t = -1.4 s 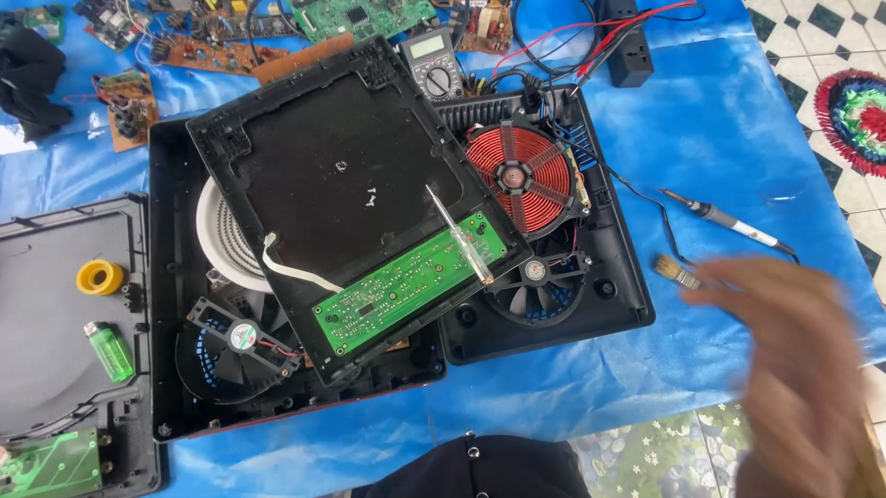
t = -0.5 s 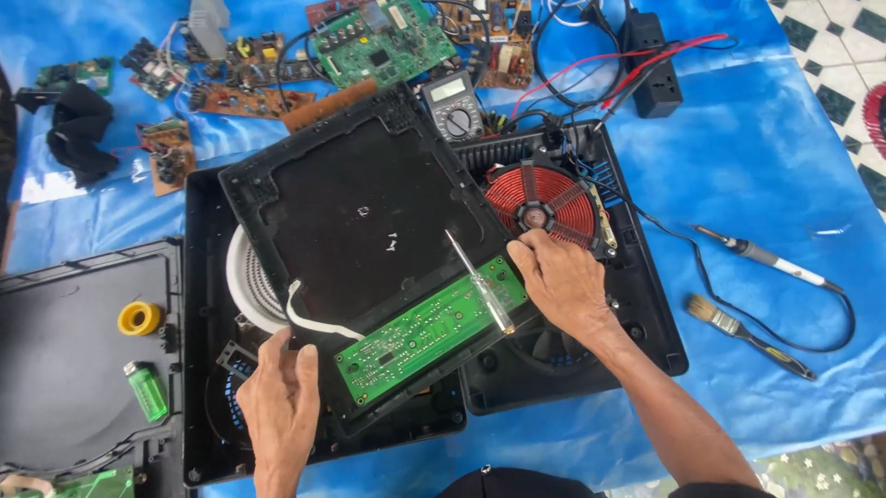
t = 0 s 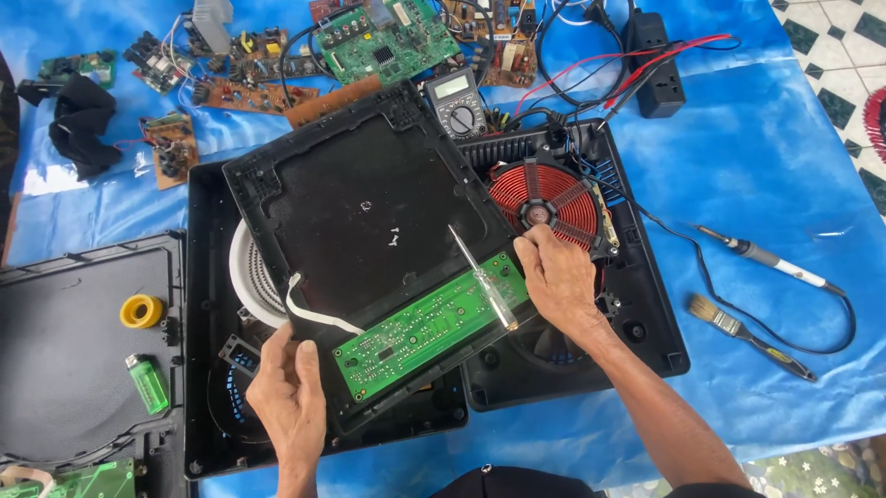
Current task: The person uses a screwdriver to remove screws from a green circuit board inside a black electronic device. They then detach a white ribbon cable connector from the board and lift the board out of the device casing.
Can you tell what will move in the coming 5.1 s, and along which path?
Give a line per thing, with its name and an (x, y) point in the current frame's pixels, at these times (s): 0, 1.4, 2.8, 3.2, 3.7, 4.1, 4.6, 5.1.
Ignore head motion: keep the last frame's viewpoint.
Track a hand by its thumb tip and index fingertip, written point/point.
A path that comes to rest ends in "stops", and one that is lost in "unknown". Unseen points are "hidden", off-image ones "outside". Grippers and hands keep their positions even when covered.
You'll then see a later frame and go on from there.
black cooktop cover with green circuit board: (382, 249) (444, 243) (439, 241) stops
clear-handled tester screwdriver: (485, 281) (485, 281) (485, 281) (524, 300) (602, 332) (596, 353) (567, 340) (675, 320)
left hand: (305, 344)/(295, 323) (346, 328)/(334, 297) (374, 380)/(360, 344) (381, 399)/(361, 368) (393, 382)/(377, 358) (404, 394)/(369, 356) (412, 406)/(369, 363) (434, 394)/(404, 364)
right hand: (527, 241)/(530, 254) (590, 275)/(584, 294) (577, 319)/(546, 307) (561, 328)/(527, 338) (620, 337)/(646, 327) (595, 350)/(630, 340) (570, 346)/(583, 325) (675, 319)/(682, 291)

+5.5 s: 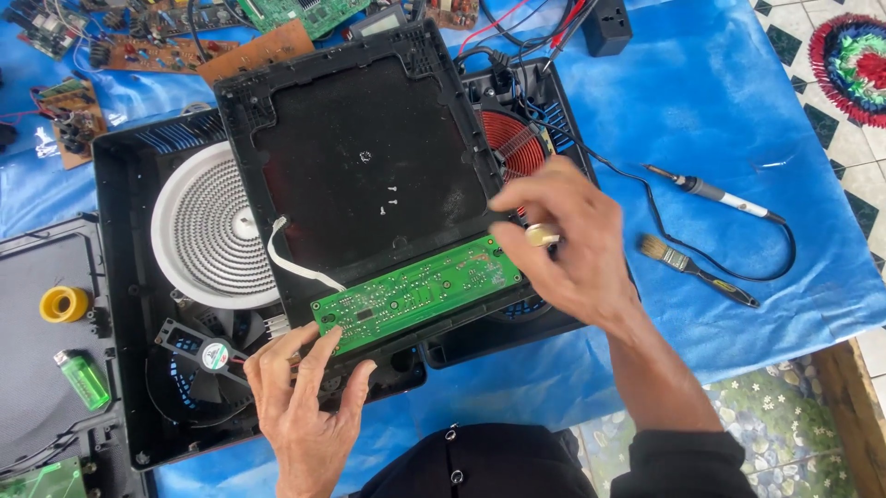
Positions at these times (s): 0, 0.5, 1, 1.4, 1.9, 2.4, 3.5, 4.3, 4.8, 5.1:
clear-handled tester screwdriver: (537, 237) (461, 168) (443, 171) (447, 166) (540, 222) (545, 219) (562, 253) (531, 222) (536, 218) (564, 251)
left hand: (371, 357)/(340, 335) (324, 364)/(301, 347) (307, 361)/(300, 345) (301, 365)/(300, 348) (420, 347)/(408, 320) (430, 340)/(427, 329) (430, 339)/(429, 331) (429, 340)/(427, 330) (436, 339)/(433, 329) (445, 338)/(442, 327)
right hand: (502, 220)/(497, 211) (429, 179)/(407, 181) (406, 181)/(400, 184) (412, 173)/(409, 177) (516, 215)/(508, 222) (508, 230)/(510, 235) (528, 252)/(526, 262) (491, 233)/(499, 232) (491, 229)/(500, 229) (519, 262)/(526, 262)

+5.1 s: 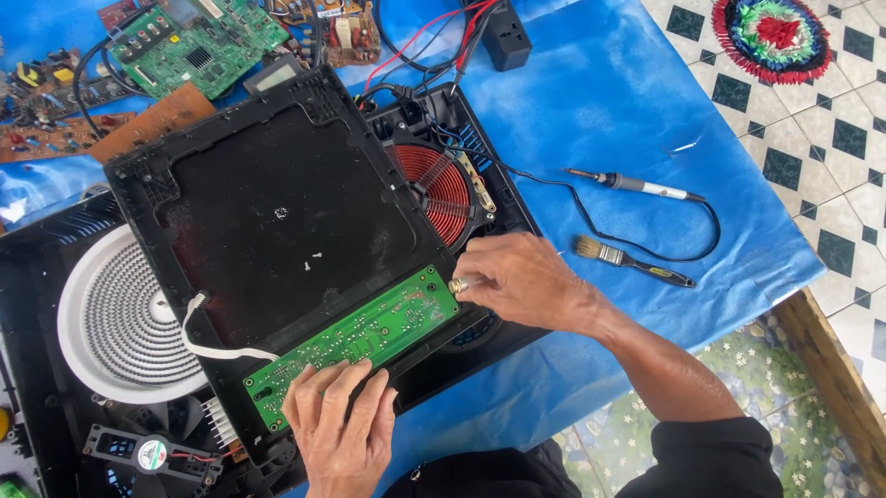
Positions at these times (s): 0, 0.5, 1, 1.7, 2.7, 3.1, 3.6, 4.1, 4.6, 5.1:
clear-handled tester screwdriver: (498, 273) (493, 281) (492, 285) (506, 291) (523, 409) (490, 428) (504, 301) (500, 283) (492, 282) (503, 280)
left hand: (391, 387)/(388, 376) (393, 386)/(390, 374) (387, 384)/(382, 371) (393, 351)/(369, 314) (392, 350)/(373, 317) (393, 347)/(373, 317) (392, 355)/(362, 306) (397, 355)/(363, 307) (399, 359)/(370, 309) (402, 353)/(355, 318)
right hand: (457, 291)/(465, 290) (454, 303)/(460, 297) (456, 296)/(469, 300) (469, 293)/(474, 298) (480, 415)/(488, 426) (462, 433)/(460, 438) (465, 304)/(469, 308) (454, 303)/(457, 298) (450, 301)/(468, 298) (471, 294)/(483, 291)

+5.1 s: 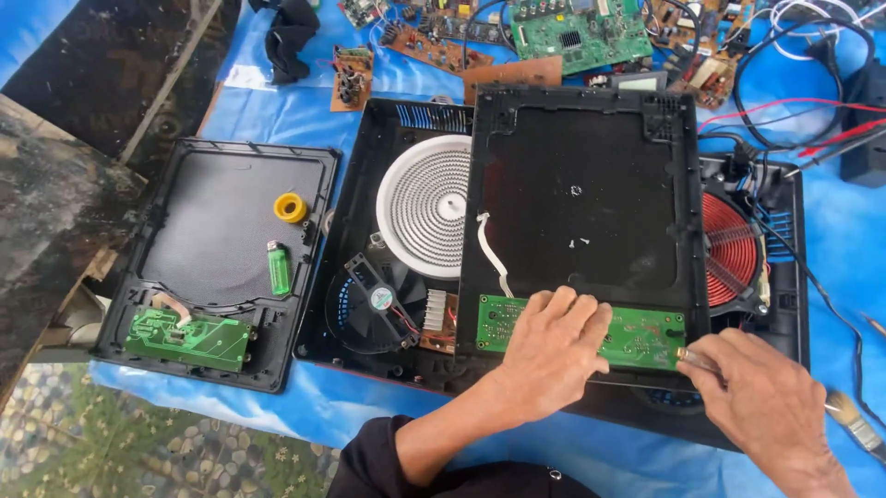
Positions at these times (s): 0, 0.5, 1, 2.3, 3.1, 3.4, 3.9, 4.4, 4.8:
clear-handled tester screwdriver: (734, 375) (737, 396) (743, 394) (790, 394) (770, 389) (774, 384) (772, 379) (781, 378) (780, 365)
right hand: (685, 364)/(699, 370) (691, 356)/(690, 366) (698, 362)/(690, 368) (762, 396)/(755, 378) (741, 393)/(742, 366) (744, 384)/(778, 361) (729, 364)/(784, 353) (729, 369)/(758, 357) (737, 355)/(768, 329)

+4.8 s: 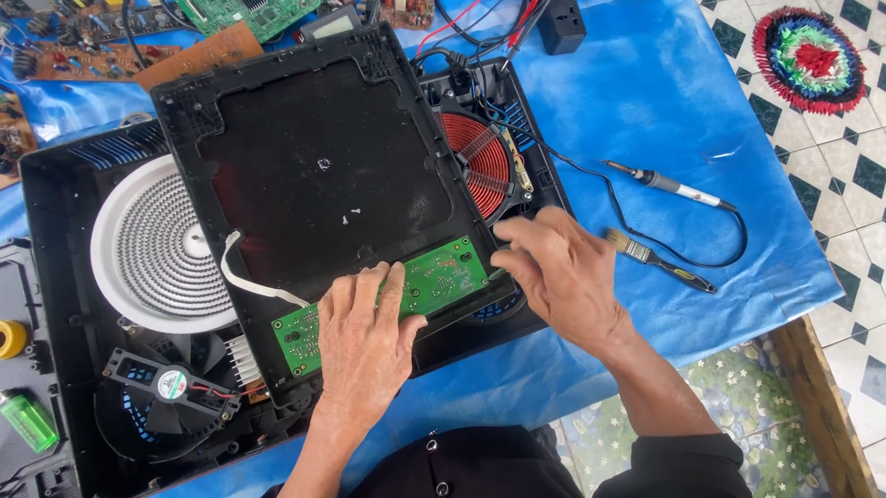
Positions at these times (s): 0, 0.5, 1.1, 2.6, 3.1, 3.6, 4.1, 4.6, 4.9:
clear-handled tester screwdriver: (523, 255) (524, 268) (518, 295) (535, 271) (522, 277) (604, 252) (420, 187) (413, 189) (423, 185)
left hand: (420, 319)/(397, 269) (430, 316)/(395, 271) (426, 317)/(394, 267) (422, 318)/(403, 271) (422, 319)/(401, 270) (382, 340)/(356, 307) (337, 356)/(328, 343) (294, 358)/(300, 351) (269, 374)/(273, 366)
right hand: (493, 262)/(501, 228) (510, 270)/(531, 241) (495, 300)/(507, 288) (507, 275)/(536, 257) (507, 278)/(523, 267) (579, 240)/(581, 229) (376, 206)/(375, 208) (364, 206)/(371, 203) (372, 200)/(378, 200)

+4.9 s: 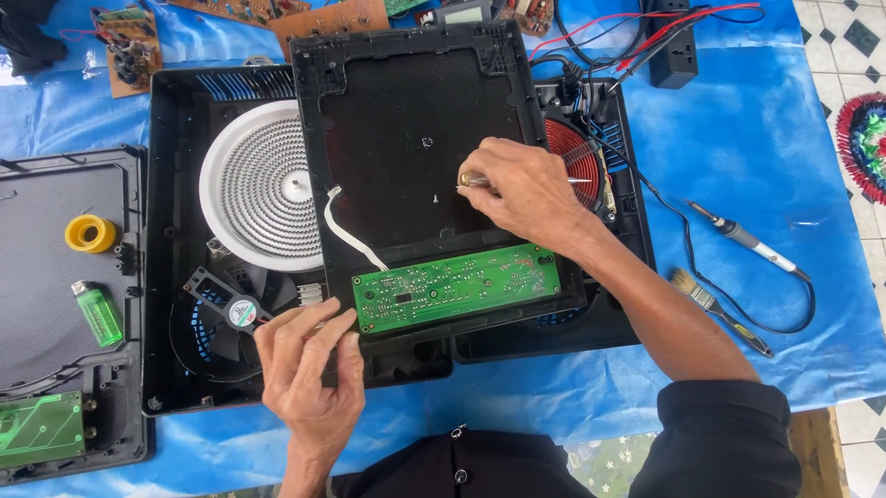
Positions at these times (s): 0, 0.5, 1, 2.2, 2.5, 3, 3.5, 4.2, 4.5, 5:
clear-handled tester screwdriver: (518, 181) (564, 250) (560, 207) (526, 224) (500, 249) (491, 287) (504, 293) (490, 306) (505, 341) (515, 355)
left hand: (348, 323)/(353, 317) (443, 303)/(453, 303) (482, 283)/(476, 280) (349, 336)/(347, 329) (359, 344)/(358, 325) (359, 338)/(353, 328) (328, 333)/(356, 330) (332, 342)/(354, 332) (332, 341)/(354, 333) (359, 337)/(349, 325)
right hand: (464, 185)/(470, 186) (509, 254)/(512, 257) (502, 210)/(505, 207) (474, 232)/(475, 239) (461, 261)/(453, 272) (446, 303)/(439, 312) (461, 305)/(455, 317) (444, 319)/(438, 328) (446, 381)/(443, 368) (453, 369)/(457, 375)

